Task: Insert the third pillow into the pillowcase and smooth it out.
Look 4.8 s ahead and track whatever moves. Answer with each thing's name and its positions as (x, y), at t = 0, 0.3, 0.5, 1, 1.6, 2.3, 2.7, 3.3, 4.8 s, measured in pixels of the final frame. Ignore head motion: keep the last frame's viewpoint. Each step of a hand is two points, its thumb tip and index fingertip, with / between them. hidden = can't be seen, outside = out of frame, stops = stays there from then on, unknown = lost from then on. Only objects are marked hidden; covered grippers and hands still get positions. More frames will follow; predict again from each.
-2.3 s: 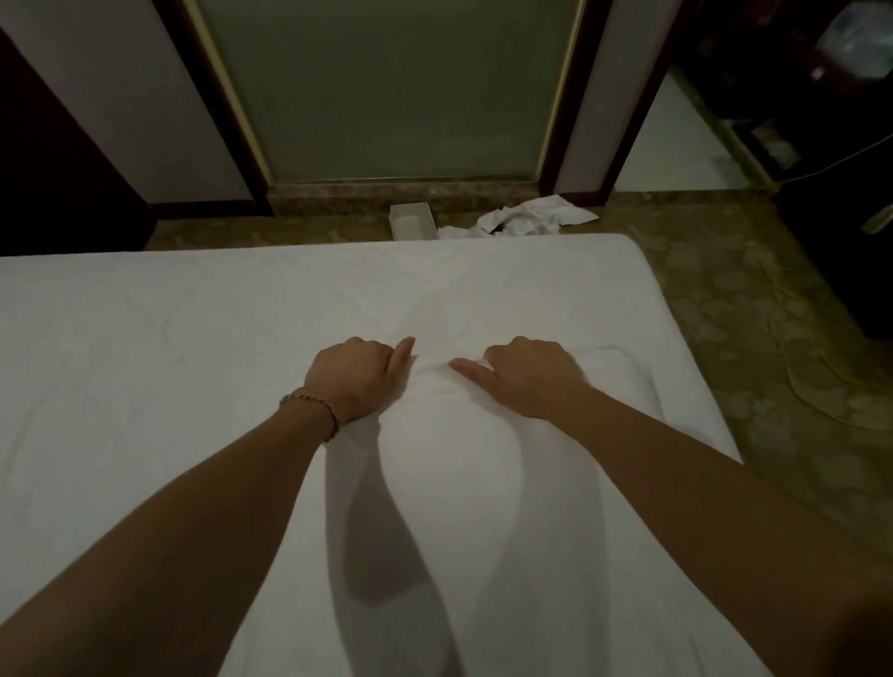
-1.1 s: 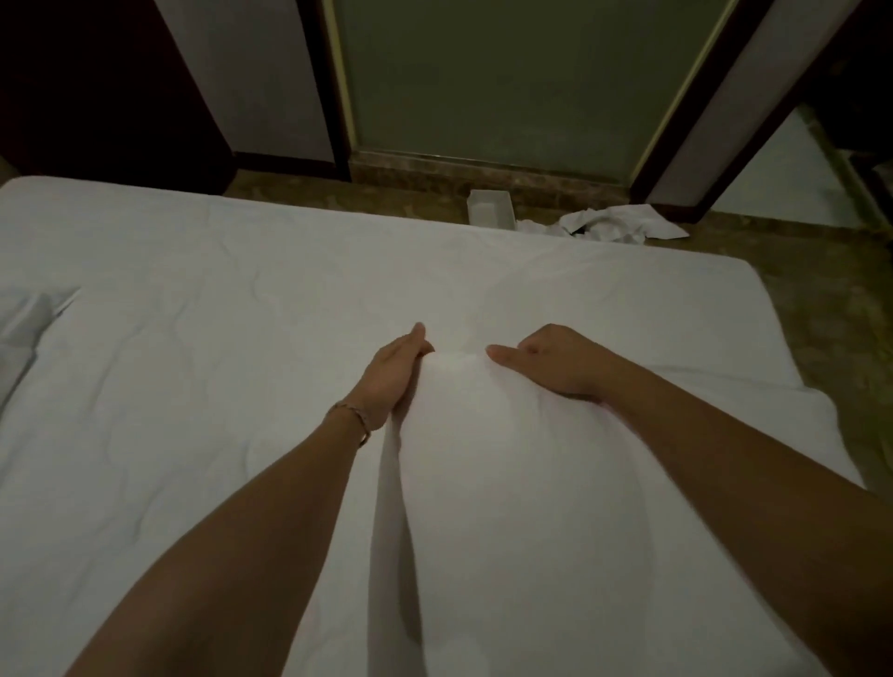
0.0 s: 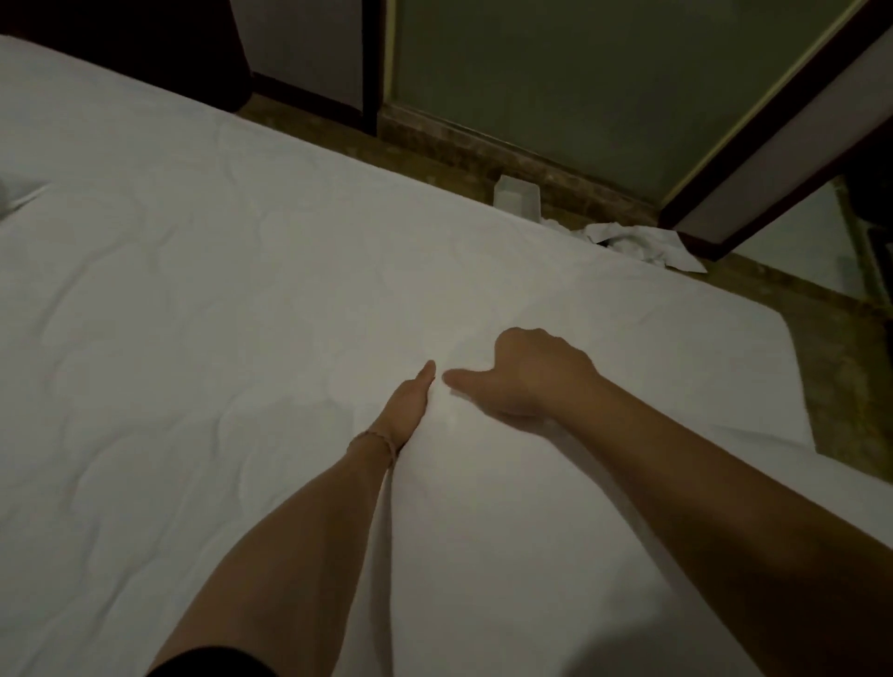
white pillow: (572, 544) (581, 544) (584, 541) (558, 561) (658, 615) outside outside outside (602, 670)
left hand: (436, 360)/(463, 380) (442, 379)/(460, 393) (447, 368)/(452, 409) (427, 364)/(445, 407) (477, 416)/(474, 366) outside outside outside outside
right hand: (444, 366)/(497, 372) (442, 379)/(478, 387) (461, 380)/(491, 391) (424, 377)/(482, 397) (600, 538)/(649, 457) outside outside outside outside

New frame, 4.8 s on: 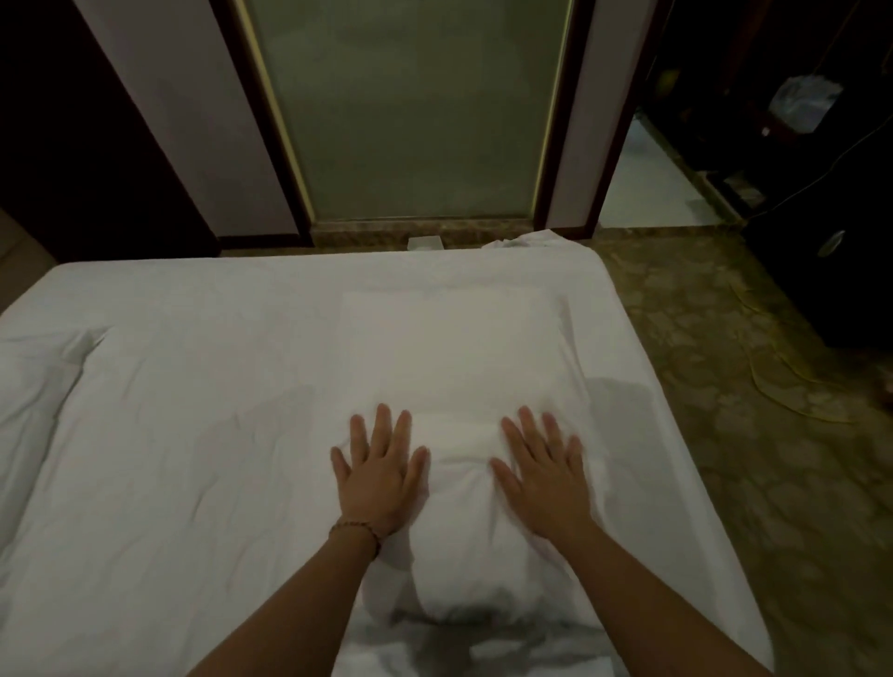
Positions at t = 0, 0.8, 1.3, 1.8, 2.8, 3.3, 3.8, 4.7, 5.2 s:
white pillow: (467, 440) (458, 440) (461, 453) (450, 458) (458, 445) (318, 422) (178, 402) (173, 413) (174, 389)
left hand: (421, 450)/(403, 414) (374, 406)/(333, 408) (369, 389)/(318, 401) (359, 394)/(316, 417) (344, 379)/(323, 419) (64, 371)/(72, 430) outside outside outside
right hand: (497, 463)/(509, 426) (528, 401)/(584, 401) (535, 388)/(583, 411) (517, 399)/(564, 419) (520, 389)/(555, 427) (332, 369)/(398, 408) (134, 336)/(221, 375) (103, 326)/(181, 345) (16, 371)/(67, 336)

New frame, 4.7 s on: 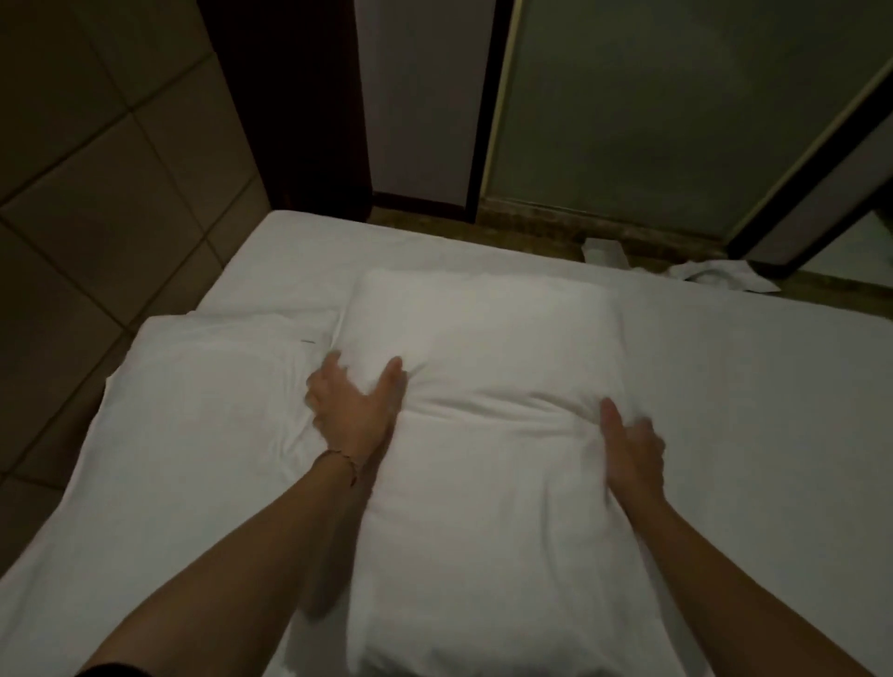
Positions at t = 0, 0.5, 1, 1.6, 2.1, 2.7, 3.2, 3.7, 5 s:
white pillow: (495, 454) (493, 423) (493, 423) (493, 423) (493, 423) (493, 423) hidden hidden hidden
white pillow: (188, 461) (188, 461) (188, 461) (205, 465) (186, 481) (11, 518) (321, 518) (518, 477) (502, 435)
left hand: (405, 363)/(343, 358) (448, 413)/(425, 369) (175, 425)/(133, 408) (154, 465)/(105, 478) (106, 453)/(105, 497) outside outside/(92, 459) (414, 443)/(346, 438) (467, 395)/(435, 343)
right hand: (607, 397)/(631, 417) (483, 432)/(514, 383) (226, 462)/(290, 415) (234, 466)/(290, 471) (223, 446)/(247, 470) (85, 382)/(116, 413) (518, 300)/(478, 374) (639, 434)/(666, 428) (548, 417)/(589, 365)

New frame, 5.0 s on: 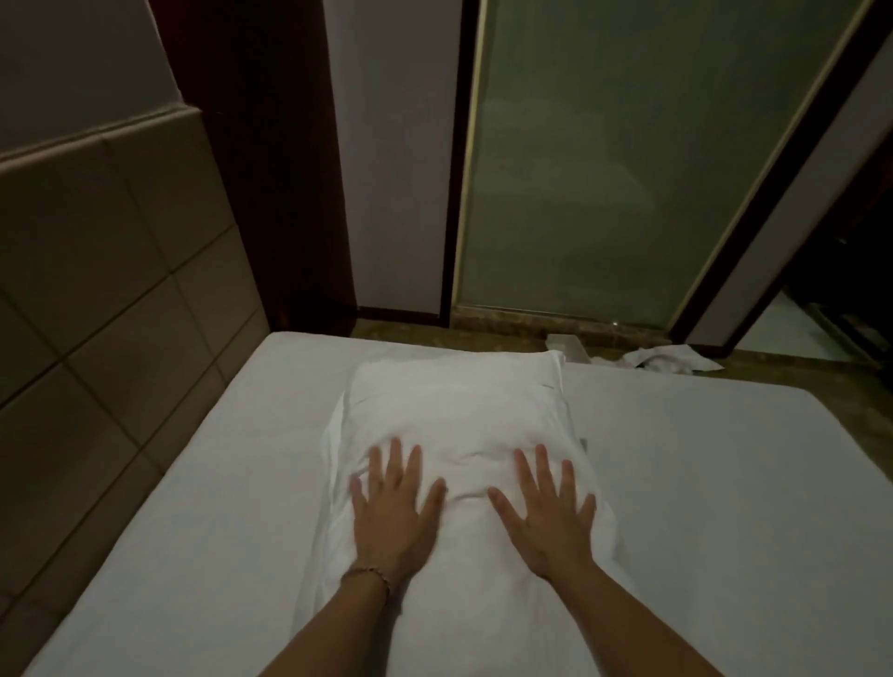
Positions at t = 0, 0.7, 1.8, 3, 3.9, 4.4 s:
white pillow: (467, 510) (465, 495) (476, 542) (467, 538) (227, 472) (199, 475)
left hand: (438, 478)/(413, 442) (392, 460)/(370, 469) (401, 485)/(348, 499) (394, 490)/(365, 519) (137, 419)/(121, 452) (156, 386)/(139, 364)
right hand: (499, 491)/(527, 449) (530, 472)/(579, 480) (542, 499)/(590, 511) (538, 503)/(572, 525) (315, 438)/(356, 468) (249, 412)/(297, 386)

